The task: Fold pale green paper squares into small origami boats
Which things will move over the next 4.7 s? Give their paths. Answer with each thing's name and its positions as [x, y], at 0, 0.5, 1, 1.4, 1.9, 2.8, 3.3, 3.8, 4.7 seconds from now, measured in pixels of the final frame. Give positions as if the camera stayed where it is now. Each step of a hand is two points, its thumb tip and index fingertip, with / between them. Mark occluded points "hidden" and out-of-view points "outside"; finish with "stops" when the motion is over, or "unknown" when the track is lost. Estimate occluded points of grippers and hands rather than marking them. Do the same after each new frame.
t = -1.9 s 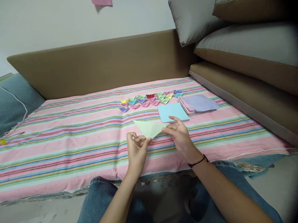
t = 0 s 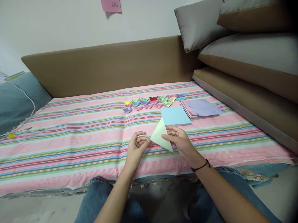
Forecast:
pale green folded paper: [161, 136] [161, 137] [160, 139] [166, 148] [165, 151] [158, 137] [158, 134] [158, 135] [157, 137]
left hand: [151, 140]/[146, 134] [150, 141]/[141, 136] [153, 141]/[154, 145] [158, 144]/[158, 149] [158, 147]/[157, 153] [160, 143]/[158, 136] [158, 142]/[157, 135] stops
right hand: [162, 135]/[164, 129] [162, 136]/[163, 129] [160, 139]/[162, 133] [158, 141]/[160, 141] [174, 124]/[175, 125] [158, 136]/[156, 135] [159, 136]/[157, 133] [159, 136]/[157, 132] [158, 140]/[157, 132]

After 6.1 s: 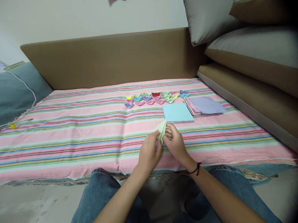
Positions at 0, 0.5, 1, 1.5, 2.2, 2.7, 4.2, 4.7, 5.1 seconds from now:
pale green folded paper: [161, 130] [162, 133] [167, 139] [171, 141] [159, 128] [155, 125] stops
left hand: [160, 142]/[162, 133] [153, 136]/[154, 127] [156, 141]/[156, 134] [159, 143]/[159, 139] [150, 134]/[150, 135] [148, 132]/[148, 135] [151, 132]/[151, 135] [155, 136]/[144, 132] [154, 135]/[144, 131]
right hand: [163, 136]/[161, 126] [163, 131]/[161, 127] [161, 137]/[159, 132] [161, 139]/[158, 136] [168, 126]/[161, 126] [160, 138]/[160, 130] [163, 132]/[167, 135] [160, 137]/[169, 130] [161, 134]/[169, 127]

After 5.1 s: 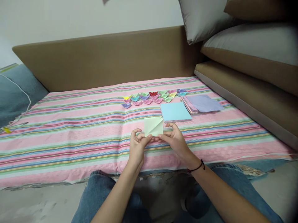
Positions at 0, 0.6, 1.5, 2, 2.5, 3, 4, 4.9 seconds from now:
pale green folded paper: [154, 126] [155, 127] [154, 140] [155, 145] [160, 150] [161, 148] stops
left hand: [152, 135]/[141, 131] [154, 136]/[149, 129] [147, 136]/[148, 132] [149, 141]/[149, 137] [154, 144]/[152, 137] [152, 138]/[153, 138] [153, 140]/[154, 139] [157, 143]/[152, 134]
right hand: [159, 134]/[167, 127] [160, 135]/[162, 132] [161, 136]/[163, 141] [160, 139]/[159, 142] [158, 142]/[159, 143] [159, 140]/[162, 144] [159, 143]/[160, 137] [157, 143]/[162, 129]

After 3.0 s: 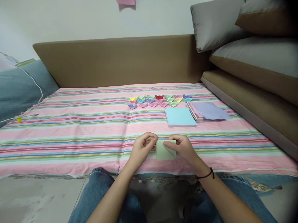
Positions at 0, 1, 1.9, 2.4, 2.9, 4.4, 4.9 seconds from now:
pale green folded paper: [166, 150] [167, 150] [168, 150] [160, 140] [161, 141] [162, 134] [164, 134]
left hand: [158, 139]/[158, 140] [159, 142]/[160, 141] [163, 145]/[158, 136] [152, 136]/[143, 130] [155, 138]/[146, 132] [170, 145]/[159, 136] [156, 136]/[146, 131]
right hand: [164, 142]/[166, 146] [165, 145]/[165, 139] [162, 145]/[168, 132] [167, 140]/[172, 128] [167, 141]/[170, 129] [165, 136]/[175, 131] [165, 135]/[175, 130]

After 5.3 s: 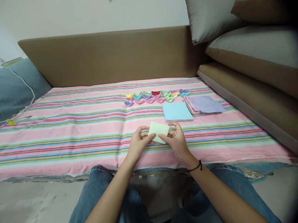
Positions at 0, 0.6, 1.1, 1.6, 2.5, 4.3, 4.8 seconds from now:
pale green folded paper: [159, 133] [156, 134] [161, 138] [162, 141] [164, 154] [146, 163] [136, 162]
left hand: [155, 134]/[151, 131] [158, 138]/[153, 132] [161, 141]/[160, 136] [159, 139]/[160, 139] [161, 147]/[166, 147] [145, 170]/[149, 144] [135, 171]/[137, 140]
right hand: [160, 135]/[170, 126] [163, 134]/[170, 122] [166, 132]/[172, 122] [164, 135]/[165, 136] [163, 137]/[163, 143] unknown

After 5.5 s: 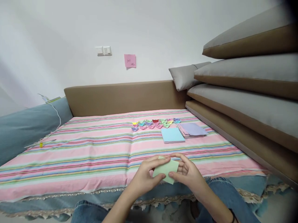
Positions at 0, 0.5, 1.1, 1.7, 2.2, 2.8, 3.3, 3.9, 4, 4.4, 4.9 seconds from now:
pale green folded paper: [166, 170] [159, 153] [161, 157] [155, 152] [156, 156] [159, 147] [159, 150] [162, 162] [162, 162] [162, 159] [164, 159]
left hand: [166, 176]/[172, 158] [157, 146]/[155, 150] [159, 149]/[158, 153] [154, 145]/[153, 149] [158, 147]/[158, 151] [159, 152]/[159, 144] [157, 152]/[159, 148] [160, 163]/[160, 164] [159, 162]/[160, 163] [159, 157]/[155, 161] [161, 159]/[157, 162]
right hand: [168, 170]/[169, 156] [160, 152]/[161, 147] [160, 151]/[160, 153] [163, 143]/[164, 146] [159, 150]/[160, 154] [164, 143]/[163, 145] [164, 153]/[161, 147] [166, 164]/[165, 161] [166, 161]/[166, 161] [165, 154]/[167, 157] [165, 155]/[167, 157]

